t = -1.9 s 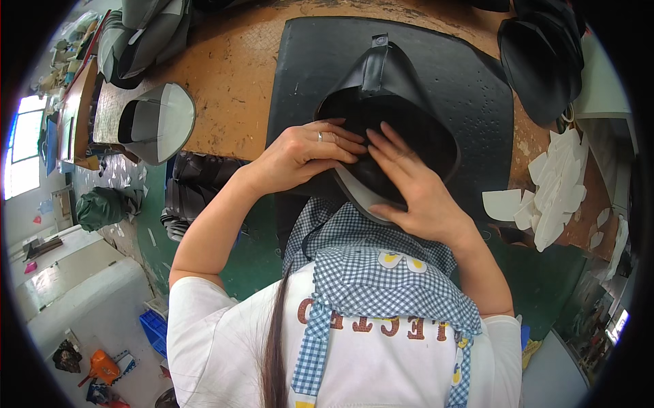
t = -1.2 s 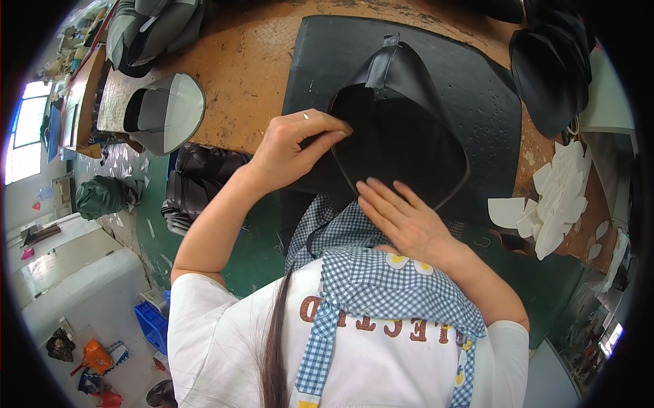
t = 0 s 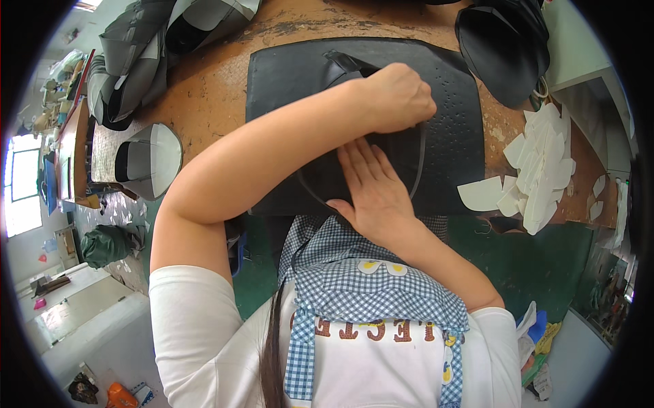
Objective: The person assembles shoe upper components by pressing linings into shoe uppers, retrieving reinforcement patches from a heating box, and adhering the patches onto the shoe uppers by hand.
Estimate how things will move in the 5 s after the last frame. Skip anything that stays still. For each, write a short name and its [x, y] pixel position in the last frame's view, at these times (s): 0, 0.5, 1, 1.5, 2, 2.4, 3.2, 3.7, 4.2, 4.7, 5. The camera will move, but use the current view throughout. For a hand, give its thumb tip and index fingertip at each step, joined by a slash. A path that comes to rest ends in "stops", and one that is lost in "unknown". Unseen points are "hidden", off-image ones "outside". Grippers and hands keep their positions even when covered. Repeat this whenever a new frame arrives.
black leather shoe upper: [363, 143] [350, 161] [355, 177] [353, 175] [353, 175] [347, 180] [316, 136] [319, 141] [304, 122] [297, 132] [300, 133]
left hand: [405, 122]/[402, 110] [370, 112]/[368, 96] [387, 137]/[397, 124] [392, 144]/[394, 131] [396, 140]/[403, 130] [374, 150]/[376, 138] [329, 78]/[326, 68] [323, 90]/[318, 78] [370, 164]/[345, 145] [358, 169]/[347, 160] [356, 170]/[350, 164]
right hand: [332, 201]/[345, 148] [390, 188]/[393, 155] [404, 133]/[397, 140] [403, 139]/[397, 143] [404, 133]/[395, 136] [397, 130]/[397, 131] [364, 164]/[350, 129] [375, 131]/[379, 104] [377, 141]/[374, 140] [371, 161]/[366, 158] [370, 162]/[368, 162]

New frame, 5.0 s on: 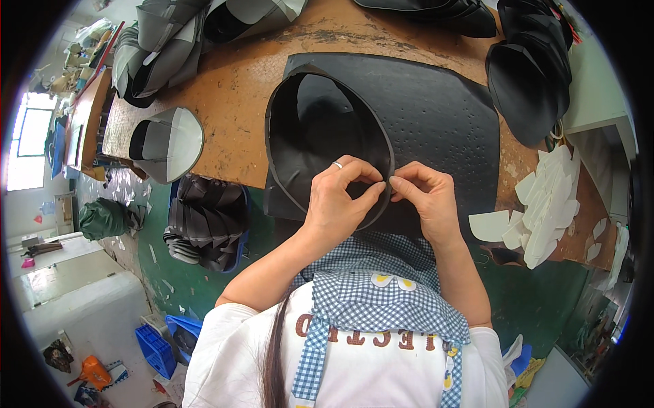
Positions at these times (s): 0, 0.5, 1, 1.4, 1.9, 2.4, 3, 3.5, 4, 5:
black leather shoe upper: [329, 143] [326, 141] [321, 139] [320, 136] [322, 133] [335, 130] [342, 134] [356, 135] [364, 122] [348, 80]
left hand: [378, 187]/[373, 180] [372, 189]/[369, 186] [359, 186]/[355, 181] [375, 174]/[359, 167] [348, 167]/[349, 154] [390, 216]/[386, 154] [390, 240]/[392, 175] [340, 183]/[328, 133] [321, 149]/[320, 171] [254, 55]/[276, 41]
right hand: [392, 181]/[390, 181] [381, 188]/[386, 181] [380, 179]/[385, 164] [374, 177]/[380, 170] [381, 164]/[380, 160] [416, 149]/[418, 144] [378, 131]/[372, 102] [376, 125]/[369, 110] [341, 173]/[346, 139] [399, 186]/[391, 176]

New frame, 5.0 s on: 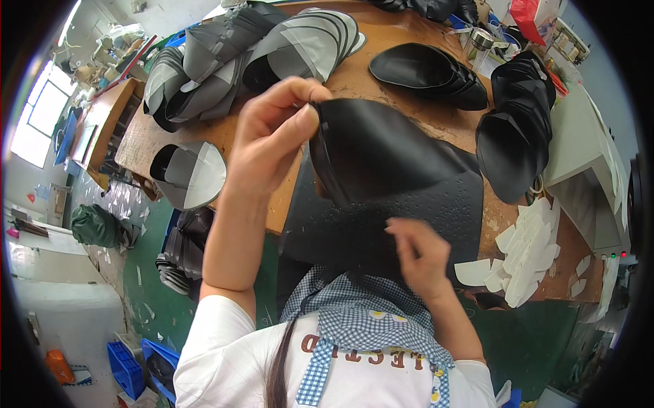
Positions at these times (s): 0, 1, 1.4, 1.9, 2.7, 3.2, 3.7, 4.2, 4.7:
black leather shoe upper: [383, 151] [400, 194] [380, 213] [397, 242] [397, 232] [397, 242] [394, 242] [384, 239] [392, 237]
left hand: [322, 119]/[336, 111] [327, 211]/[347, 200] [366, 191]/[359, 164] [398, 242]/[404, 221] [394, 268]/[399, 252] [399, 246]/[396, 234] [397, 245]/[398, 227] [377, 227]/[372, 199] [384, 230]/[376, 196]
right hand: [400, 237]/[394, 228] [445, 214]/[439, 205] [385, 280]/[381, 270] [422, 221]/[417, 221] [407, 222]/[408, 227] [421, 222]/[416, 233] [411, 254]/[412, 234] [416, 240]/[425, 214] [403, 236]/[414, 231]

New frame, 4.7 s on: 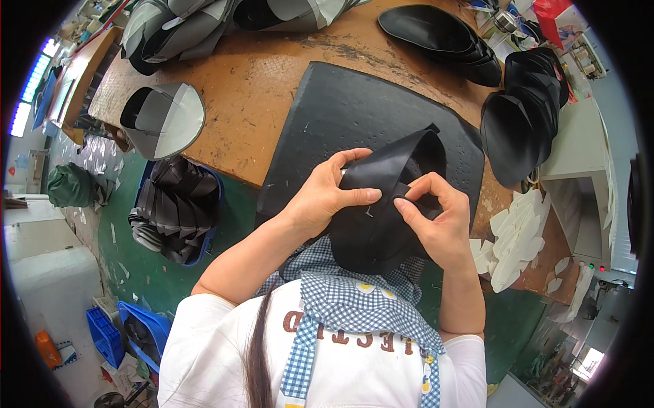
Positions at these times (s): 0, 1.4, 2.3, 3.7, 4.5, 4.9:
black leather shoe upper: [386, 204] [387, 209] outside hidden hidden hidden
grey and white shoe lining: [162, 120] [162, 120] [162, 120] hidden [168, 126] [366, 80]
left hand: [379, 195]/[371, 156] [394, 192]/[392, 183] [411, 27]/[413, 16] [435, 51]/[454, 39] [151, 120]/[139, 110] [316, 48]/[313, 46]
right hand: [400, 204]/[412, 201] [418, 203]/[414, 204] [407, 216]/[418, 191] [405, 229]/[403, 223] [404, 220]/[401, 216] [402, 213]/[402, 208]

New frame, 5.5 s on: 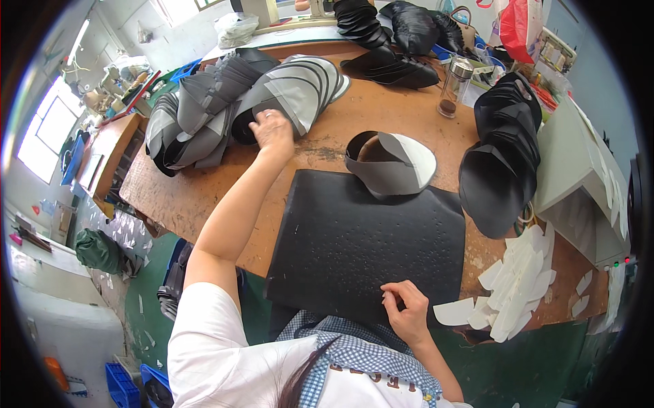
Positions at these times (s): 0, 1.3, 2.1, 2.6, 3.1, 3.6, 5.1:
grey and white shoe lining: [391, 163] [391, 163] [391, 163] [391, 163] [391, 163] [391, 163] [385, 186]
large stack of grey and white linings: [283, 100] [231, 188] [229, 194] stops
small stack of grey and white linings: [325, 80] [325, 80] [310, 77] [298, 65] [213, 207] [187, 163] [270, 141]
left hand: [281, 132]/[274, 116] [219, 219]/[214, 193] [297, 97]/[301, 79] [282, 90]/[284, 71] [195, 232]/[201, 210] [154, 180]/[154, 143] [384, 218]/[381, 203]
right hand: [388, 294]/[385, 289] [390, 288]/[386, 284] [388, 296]/[386, 291] [390, 292]/[386, 289] [395, 284]/[391, 282] [392, 283]/[387, 279] [466, 304]/[473, 296]

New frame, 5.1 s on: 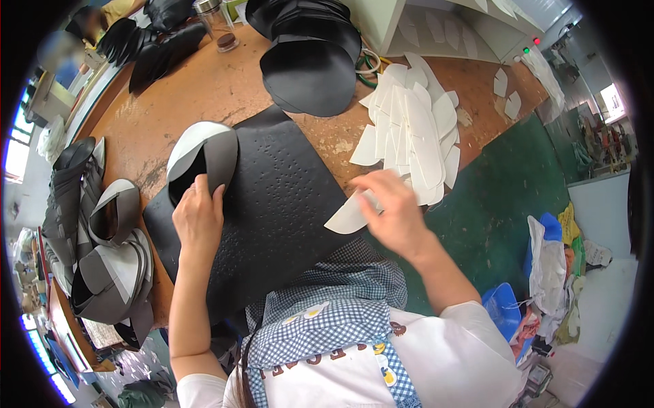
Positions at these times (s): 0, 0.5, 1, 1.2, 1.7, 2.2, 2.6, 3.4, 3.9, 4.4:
bunch of white reinforcement patches: [412, 133] [412, 133] [412, 133] [412, 133] [421, 138] [419, 134] [416, 137] [379, 162] [387, 161] [391, 131]
left hand: [221, 191]/[205, 182] [301, 226]/[303, 211] [399, 234]/[416, 207] [399, 231]/[414, 205] [425, 190]/[417, 171] [432, 178]/[414, 165] [409, 151]/[406, 151] [365, 221]/[374, 204] [387, 219]/[374, 189] [322, 167]/[327, 158]
right hand: [363, 198]/[361, 186] [430, 193]/[432, 177] [443, 178]/[445, 173] [437, 183]/[438, 190] [434, 183]/[431, 189] [432, 175]/[427, 181] [431, 180]/[426, 183] [404, 194]/[404, 191] [388, 212]/[381, 213] [427, 203]/[424, 205]

